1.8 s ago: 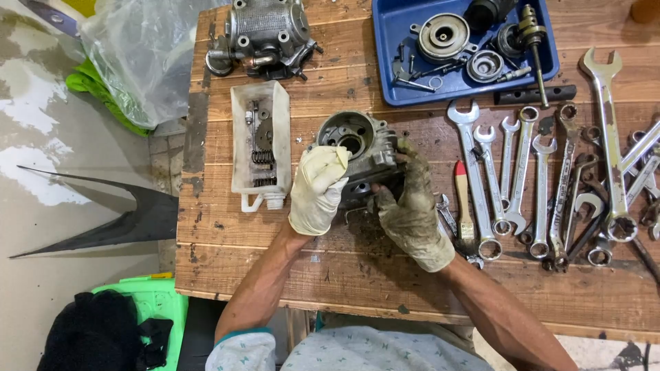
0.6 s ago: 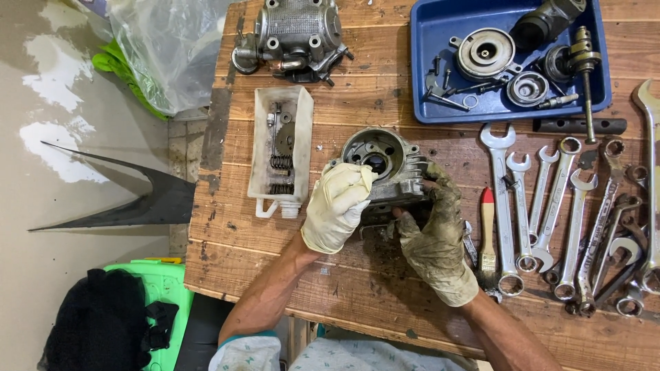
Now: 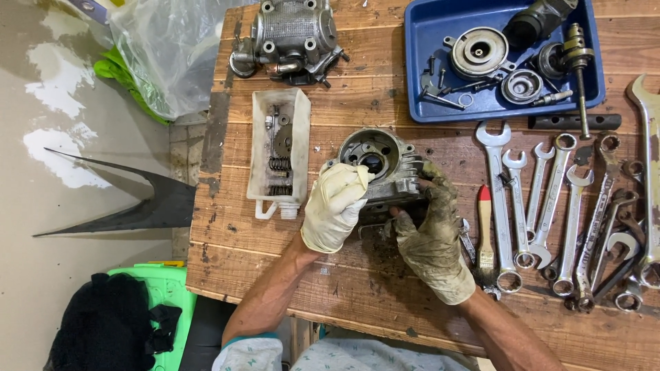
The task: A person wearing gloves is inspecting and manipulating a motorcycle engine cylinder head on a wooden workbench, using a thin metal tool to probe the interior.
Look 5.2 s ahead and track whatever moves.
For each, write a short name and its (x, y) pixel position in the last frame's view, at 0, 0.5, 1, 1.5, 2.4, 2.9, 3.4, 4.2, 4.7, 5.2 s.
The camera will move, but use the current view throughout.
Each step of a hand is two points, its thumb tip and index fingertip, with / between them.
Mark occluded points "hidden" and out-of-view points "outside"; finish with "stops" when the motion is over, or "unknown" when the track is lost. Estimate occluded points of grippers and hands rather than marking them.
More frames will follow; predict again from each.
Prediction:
grey finned cylinder head: (375, 175) (383, 176) (386, 180) (391, 179) (391, 176) (387, 176) (388, 175) (400, 183) (395, 184) (392, 182)
left hand: (372, 195)/(372, 185) (375, 197)/(373, 182) (368, 186)/(368, 186) (368, 188)/(370, 187) (366, 190)/(366, 184) (363, 187)/(365, 180) (363, 186)/(366, 178) (371, 178)/(374, 170) (366, 148)/(374, 145) (360, 135)/(378, 123)
right hand: (390, 197)/(419, 169) (391, 210)/(422, 183) (396, 212)/(422, 191) (400, 205)/(426, 182) (401, 208)/(425, 184) (396, 210)/(420, 188) (398, 210)/(421, 187) (403, 205)/(427, 177) (428, 199)/(437, 172) (426, 193)/(435, 167)

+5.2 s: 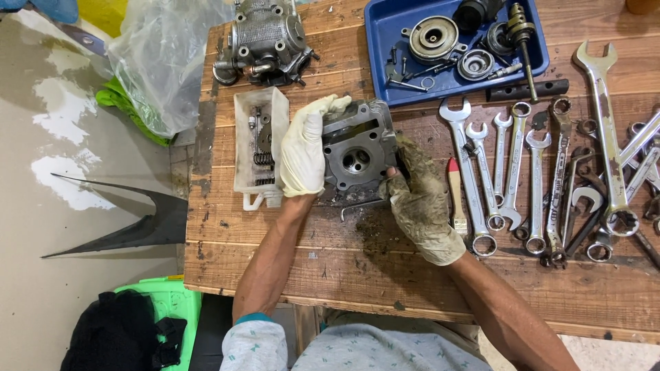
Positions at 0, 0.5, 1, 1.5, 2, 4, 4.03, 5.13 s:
grey finned cylinder head: (356, 153) (355, 148) (354, 138) (352, 141) (370, 149) (372, 134) (372, 136) (367, 152)
left hand: (317, 107)/(335, 98) (333, 95)/(336, 103) (332, 83)/(334, 89) (337, 84)/(338, 93) (348, 89)/(358, 105) (332, 78)/(360, 65) (332, 78)/(359, 65) (355, 108)/(360, 98)
right hand: (393, 164)/(396, 138) (389, 156)/(395, 138) (388, 149)/(395, 134) (397, 153)/(407, 140) (412, 152)/(427, 139) (320, 212)/(314, 187) (320, 213)/(313, 190) (506, 183)/(516, 166)

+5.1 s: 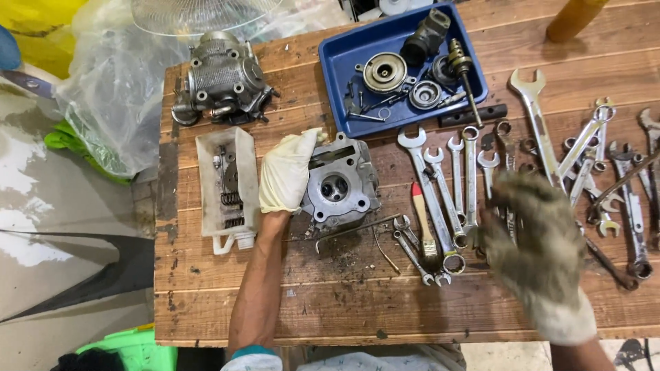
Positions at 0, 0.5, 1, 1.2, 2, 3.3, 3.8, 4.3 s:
grey finned cylinder head: (337, 183) (340, 183) (339, 184) (341, 186) (344, 195) (338, 208) (335, 207) (325, 206)
large round metal cover: (385, 72) (385, 72) (385, 72) (373, 83) (372, 86) stops
left hand: (320, 145)/(324, 134) (320, 137)/(321, 150) (319, 137)/(318, 152) (318, 141)/(318, 153) (323, 154)/(322, 167) (275, 183)/(294, 160) (291, 196)/(309, 172) (266, 218)/(288, 173)
right hand: (467, 210)/(473, 196) (397, 105)/(400, 93) (370, 101)/(379, 79) (368, 105)/(374, 90) (363, 107)/(374, 88) (373, 167)/(372, 165) (353, 174)/(352, 161) (346, 164)/(323, 147)

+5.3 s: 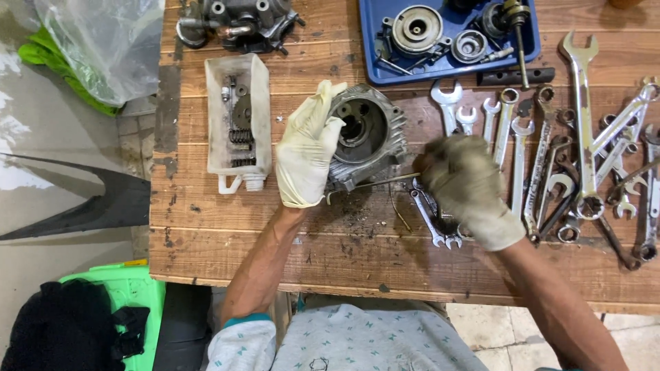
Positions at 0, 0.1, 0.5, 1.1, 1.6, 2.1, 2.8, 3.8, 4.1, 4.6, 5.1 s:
grey finned cylinder head: (359, 136) (361, 136) (362, 140) (364, 140) (369, 141) (367, 142) (369, 142) (368, 147) (371, 150) stops
L-shaped metal rod: (376, 182) (368, 185) (366, 191) (524, 146) (540, 158) stops
paintbrush with red-tipped handle: (443, 200) (443, 200) (443, 200) (443, 200) (443, 200) (453, 161) (462, 183) stops
left hand: (341, 120)/(329, 84) (342, 118)/(332, 83) (337, 119)/(332, 86) (332, 120)/(330, 84) (335, 128)/(336, 93) (336, 134)/(337, 97) (338, 129)/(336, 91) (354, 158)/(312, 69) (364, 144)/(360, 106) (379, 156)/(345, 111) (394, 183)/(365, 147)
right hand: (436, 156)/(433, 152) (404, 192)/(403, 182) (404, 181)/(413, 178) (511, 171)/(542, 193) (417, 231)/(395, 216) (430, 196)/(418, 175) (401, 181)/(410, 136) (395, 165)/(415, 138) (399, 172)/(417, 147) (382, 172)/(408, 148) (386, 172)/(407, 147)

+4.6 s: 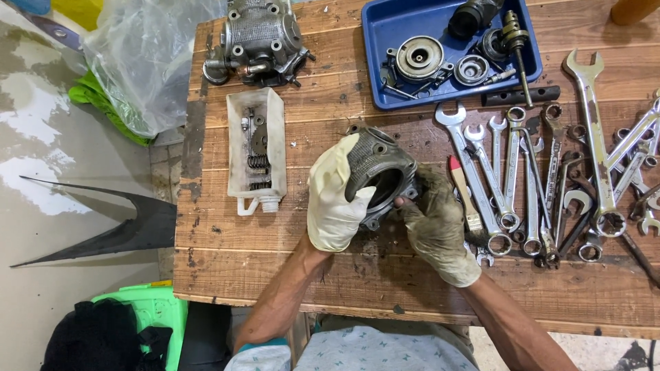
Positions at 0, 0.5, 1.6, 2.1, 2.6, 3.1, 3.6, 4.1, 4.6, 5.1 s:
grey finned cylinder head: (376, 175) (375, 176) (380, 180) (387, 178) (384, 178) (388, 183) (387, 183) (387, 180) (371, 171) (358, 167)
camshaft with long bolt: (518, 50) (518, 50) (518, 50) (518, 50) (518, 50) (518, 50) (518, 50) (520, 52) (516, 52) (517, 72)
left hand: (383, 178)/(348, 138) (397, 203)/(367, 170) (407, 209)/(394, 191) (388, 191)/(352, 165) (406, 215)/(373, 146) (412, 243)/(383, 146) (412, 208)/(395, 155) (402, 190)/(392, 158) (374, 163)/(364, 138) (351, 148)/(361, 151)
right hand: (388, 192)/(412, 169) (394, 192)/(414, 168) (395, 225)/(397, 229) (378, 253)/(369, 247) (439, 223)/(404, 204) (416, 237)/(403, 235) (507, 124)/(530, 121) (511, 99)/(512, 100) (542, 90)/(544, 100) (564, 126)/(555, 141)

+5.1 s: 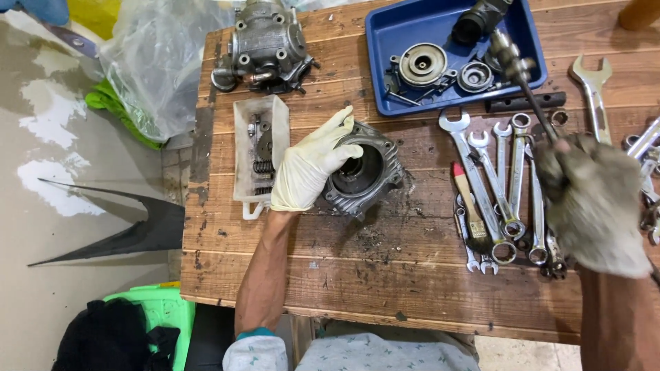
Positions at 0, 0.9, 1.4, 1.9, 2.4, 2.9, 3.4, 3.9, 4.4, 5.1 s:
camshaft with long bolt: (518, 76) (398, 196) (388, 186) (379, 180) (377, 176) (374, 178) (369, 182) stops
left hand: (352, 152)/(363, 155) (364, 155)/(368, 149) (367, 157)/(363, 132) (367, 159)/(360, 129) (368, 155)/(362, 128) (368, 155)/(362, 130) (369, 158)/(353, 111) (369, 158)/(351, 108) (370, 159)/(357, 117) (370, 157)/(363, 126)
right hand: (567, 130)/(558, 145) (477, 247)/(474, 245) (442, 214)/(442, 231) (423, 206)/(425, 224) (441, 209)/(439, 224) (418, 204)/(424, 231) (398, 206)/(407, 223) (394, 208)/(405, 215) (386, 211)/(398, 209) (380, 215)/(393, 199)

